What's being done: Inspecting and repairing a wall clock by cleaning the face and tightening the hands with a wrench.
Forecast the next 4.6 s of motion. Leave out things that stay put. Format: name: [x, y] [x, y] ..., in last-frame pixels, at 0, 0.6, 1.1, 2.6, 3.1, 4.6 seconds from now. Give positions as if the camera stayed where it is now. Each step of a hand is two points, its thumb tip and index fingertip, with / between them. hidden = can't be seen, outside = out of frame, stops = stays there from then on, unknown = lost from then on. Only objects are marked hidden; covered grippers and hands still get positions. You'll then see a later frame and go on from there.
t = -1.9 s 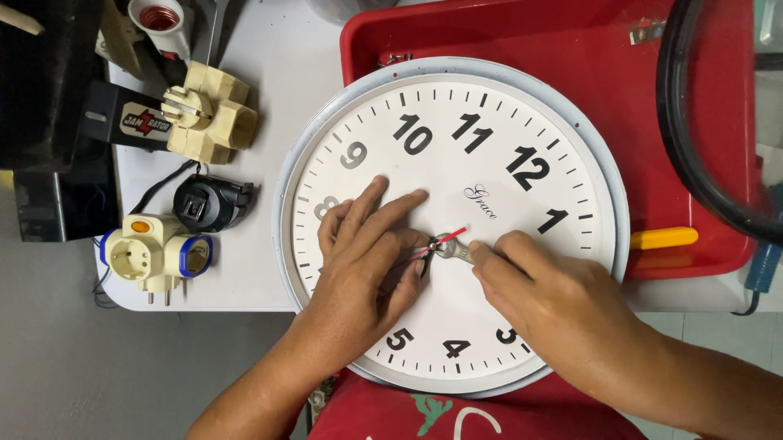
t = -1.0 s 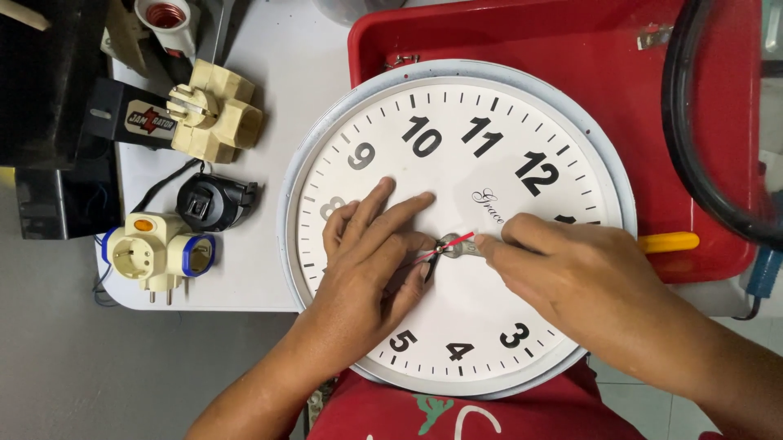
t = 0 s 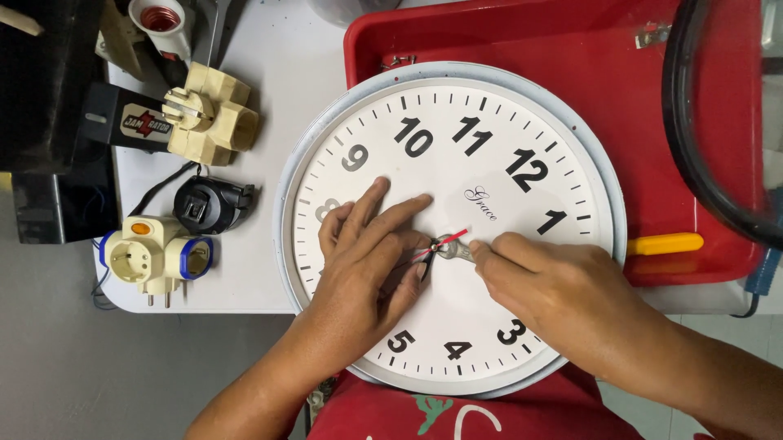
left hand: [421, 262]/[425, 252] [420, 261]/[424, 253] [419, 262]/[423, 251] [403, 285]/[427, 250] [401, 284]/[423, 255] [411, 281]/[429, 247]
right hand: [488, 263]/[471, 249] [488, 242]/[480, 245] [490, 237]/[473, 232] [490, 247]/[476, 239] [491, 231]/[472, 231] [511, 262]/[474, 245]

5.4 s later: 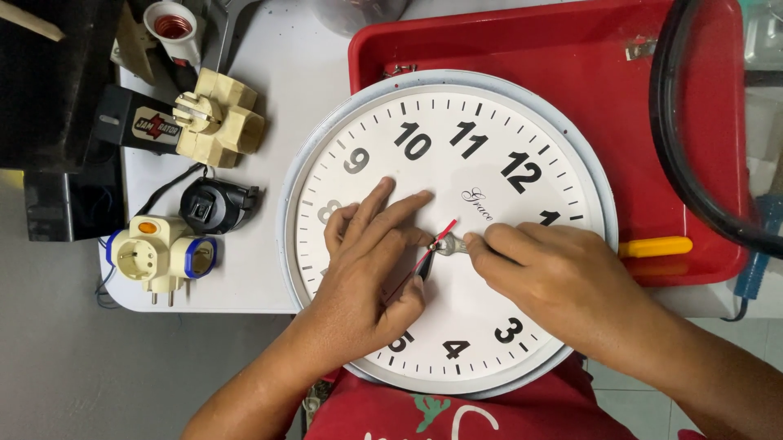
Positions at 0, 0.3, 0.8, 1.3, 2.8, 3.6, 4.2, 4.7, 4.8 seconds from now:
small silver open-end wrench: [460, 246] [461, 240] [464, 235] [459, 262] [458, 254] [463, 240] [463, 236] [461, 229] [460, 228]
right hand: [496, 248]/[473, 243] [489, 232]/[472, 234] [494, 230]/[477, 223] [472, 292]/[470, 264] [467, 278]/[467, 252] [492, 246]/[474, 238] [494, 238]/[468, 229] [486, 228]/[465, 223] [484, 228]/[466, 225]

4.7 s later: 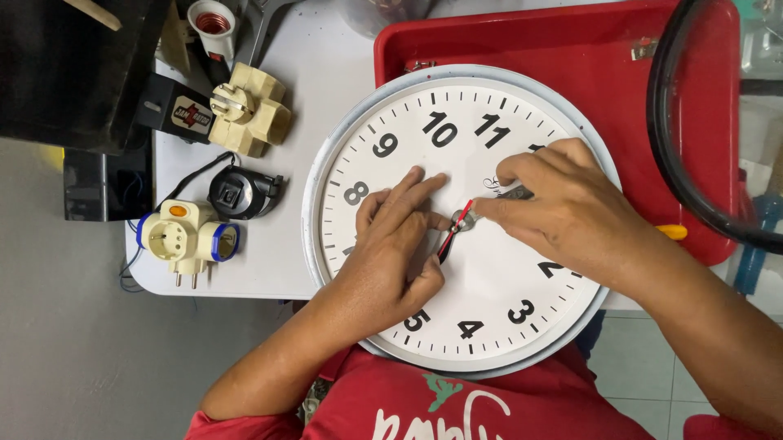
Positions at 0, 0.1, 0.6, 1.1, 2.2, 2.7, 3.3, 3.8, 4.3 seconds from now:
small silver open-end wrench: [475, 214] [474, 213] [485, 238] [471, 242] [471, 239] [469, 237] [471, 226] [473, 217] [478, 238]
right hand: [498, 214]/[479, 208] [496, 214]/[480, 209] [514, 265]/[496, 234] [479, 272]/[480, 243] [475, 267]/[477, 235] [476, 265]/[474, 233] [495, 249]/[478, 223] [502, 224]/[480, 213] [486, 269]/[486, 236]

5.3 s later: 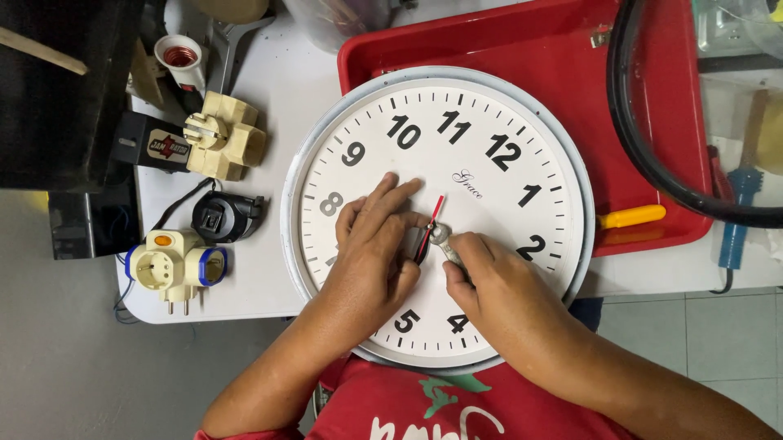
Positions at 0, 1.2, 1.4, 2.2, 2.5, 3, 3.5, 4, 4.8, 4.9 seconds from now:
small silver open-end wrench: [447, 246] [447, 242] [445, 243] [443, 239] [443, 242] [445, 242] [442, 244] [441, 236] [445, 219] [444, 215]
left hand: [397, 264]/[427, 226] [389, 256]/[423, 224] [391, 258]/[424, 223] [388, 259]/[425, 224] [389, 257]/[424, 224] [389, 258]/[426, 223] [389, 258]/[426, 224] [384, 253]/[424, 224] [385, 240]/[415, 224] [387, 236]/[415, 223]
right hand: [451, 265]/[455, 253] [454, 262]/[454, 243] [447, 267]/[457, 250] [446, 254]/[454, 231] [446, 260]/[455, 234] [446, 262]/[454, 236] [441, 259]/[458, 267] [448, 252]/[457, 260] [478, 207]/[446, 207] [481, 197]/[442, 203]

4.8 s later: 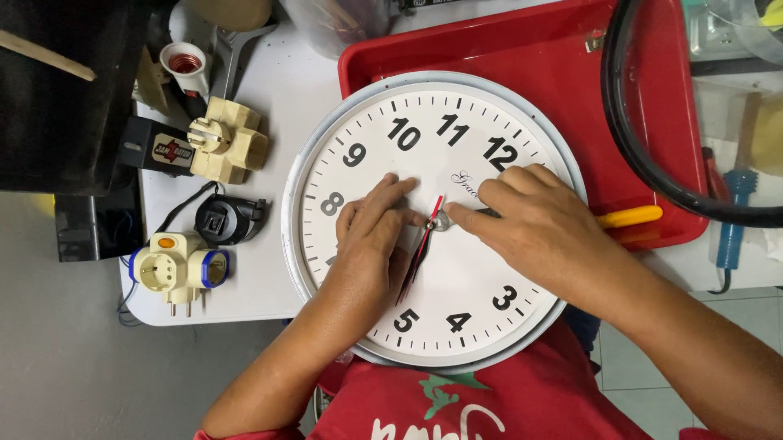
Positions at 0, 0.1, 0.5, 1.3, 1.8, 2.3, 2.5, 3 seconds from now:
small silver open-end wrench: [449, 220] [448, 216] [448, 212] [448, 237] [447, 227] [453, 208] [459, 218] [451, 229]
right hand: [482, 208]/[450, 208] [485, 198]/[447, 204] [484, 192]/[449, 199] [457, 258]/[458, 234] [470, 235]/[460, 222] [493, 195]/[454, 199] [493, 220]/[465, 206] [473, 230]/[467, 225]

